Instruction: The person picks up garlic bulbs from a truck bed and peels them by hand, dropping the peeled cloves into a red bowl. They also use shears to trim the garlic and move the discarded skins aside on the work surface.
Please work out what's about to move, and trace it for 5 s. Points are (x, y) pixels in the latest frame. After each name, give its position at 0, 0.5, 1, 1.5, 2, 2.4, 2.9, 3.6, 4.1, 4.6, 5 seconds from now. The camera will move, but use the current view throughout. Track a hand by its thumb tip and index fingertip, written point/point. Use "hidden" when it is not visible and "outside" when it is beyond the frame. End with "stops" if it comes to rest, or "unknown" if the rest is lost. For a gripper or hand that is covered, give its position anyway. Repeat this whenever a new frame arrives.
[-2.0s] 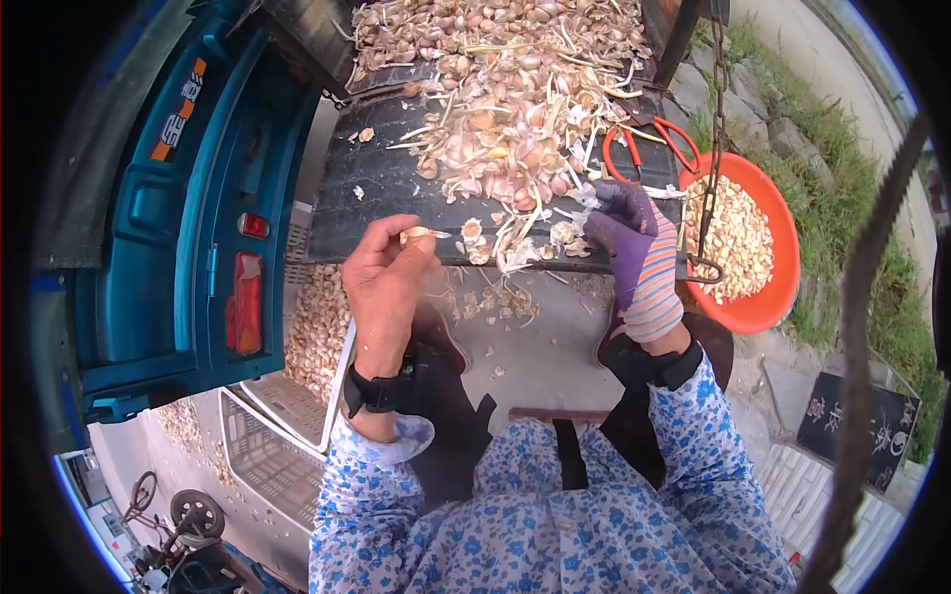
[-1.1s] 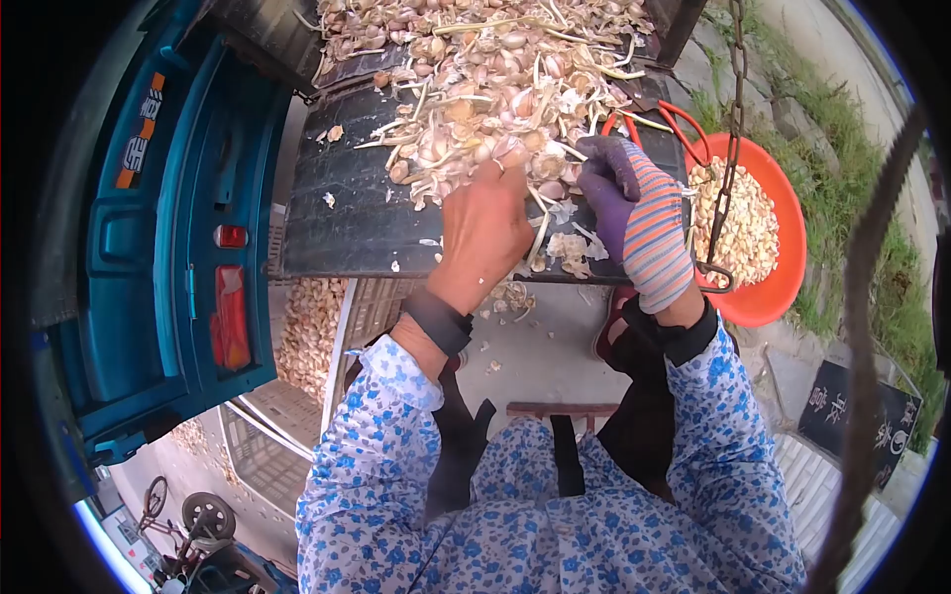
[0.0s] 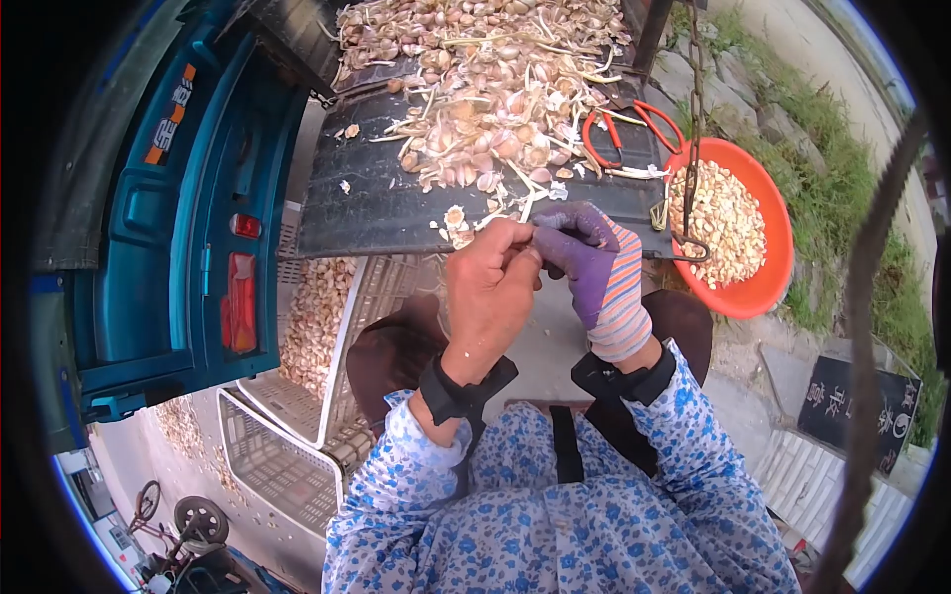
small pink garlic clove: (530, 242) (540, 240) (527, 264) (568, 303) hidden hidden hidden hidden hidden hidden hidden
left hand: (533, 249)/(537, 240) (509, 242)/(515, 242) (520, 264)/(525, 266) (469, 413)/(504, 392) outside (429, 513)/(460, 498) (455, 293)/(460, 297) (421, 293)/(428, 291) (390, 292)/(405, 301) (376, 195)/(372, 173) (502, 151)/(503, 138)
right hand: (542, 235)/(540, 225) (552, 232)/(546, 231) (532, 274)/(527, 253) (591, 285)/(584, 260) (580, 244)/(571, 224) (533, 290)/(532, 283) (537, 337)/(538, 333) (494, 319)/(499, 316) (383, 334)/(374, 307) (538, 157)/(537, 135) (559, 146)/(553, 128)

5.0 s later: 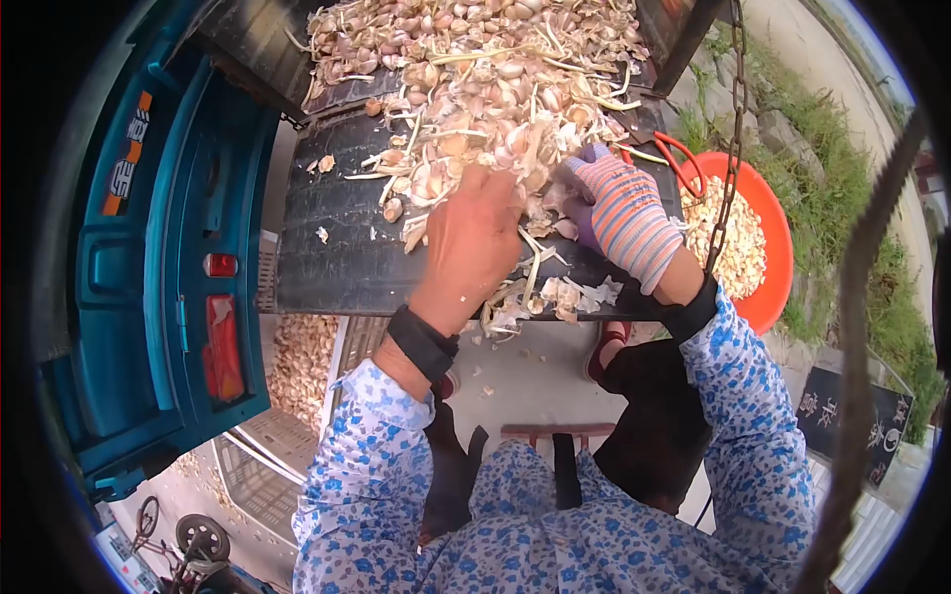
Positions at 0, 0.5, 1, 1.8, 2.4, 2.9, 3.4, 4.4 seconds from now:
garlic clove with loose white skin: hidden (522, 230) (524, 325) (521, 352) (533, 422) hidden hidden hidden
left hand: (507, 209)/(509, 192) (528, 248)/(530, 219) (521, 337)/(527, 308) (495, 341)/(511, 338) (523, 402)/(527, 399) (453, 388)/(497, 390) (272, 346)/(269, 342) (539, 382)/(556, 386)
right hand: (575, 199)/(568, 176) (534, 224)/(527, 207) (533, 347)/(540, 310) (545, 346)/(540, 319) (543, 385)/(538, 371) (533, 404)/(533, 378) (557, 233)/(563, 214) (547, 364)/(547, 352)

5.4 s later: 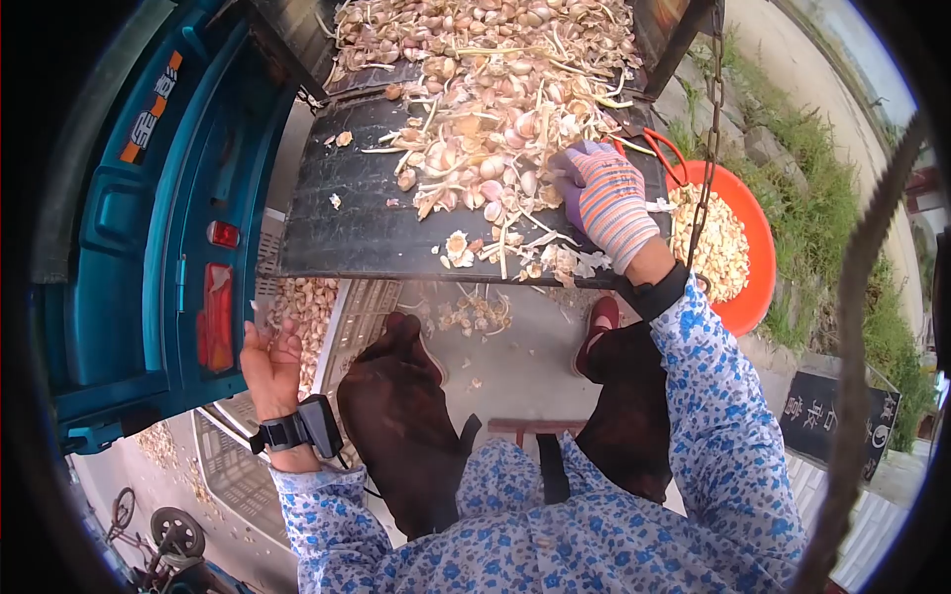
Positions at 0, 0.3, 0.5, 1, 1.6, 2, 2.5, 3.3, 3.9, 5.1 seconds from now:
pale garlic clove: hidden hidden hidden hidden hidden (508, 192) (497, 202) (534, 349) (537, 363) hidden
plump pink garlic clove: hidden hidden hidden hidden hidden hidden hidden (561, 243) (561, 243) (495, 343)
left hand: (262, 314)/(273, 310) (435, 235)/(441, 226) (514, 220)/(515, 206) (511, 225)/(511, 210) (499, 217)/(498, 198) (499, 201)/(506, 186) (501, 208)/(505, 198) (540, 362)/(541, 356) (541, 371)/(539, 364) (479, 338)/(481, 311)
right hand: (558, 180)/(561, 158) (550, 201)/(550, 175) (557, 200)/(554, 180) (543, 209)/(549, 192) (541, 191)/(545, 171) (527, 195)/(518, 179) (522, 211)/(516, 193) (549, 351)/(550, 339) (548, 366)/(557, 352) (496, 358)/(484, 314)

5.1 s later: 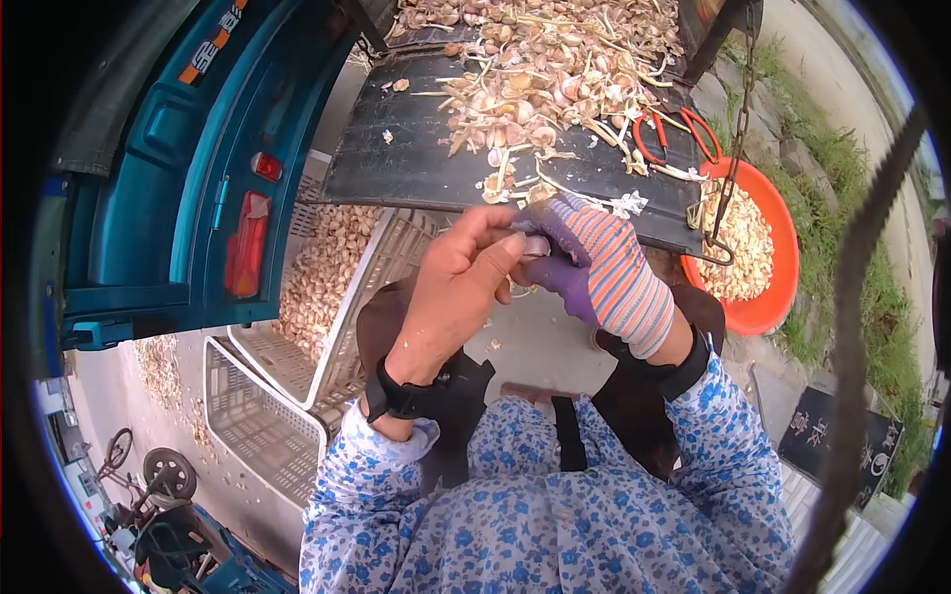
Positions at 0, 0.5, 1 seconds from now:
plump pink garlic clove: (535, 247) (581, 253) (570, 245)
left hand: (521, 239)/(523, 222) (575, 257)/(579, 248) (562, 247)/(569, 242)
right hand: (532, 269)/(526, 225) (589, 278)/(589, 247) (575, 261)/(579, 242)

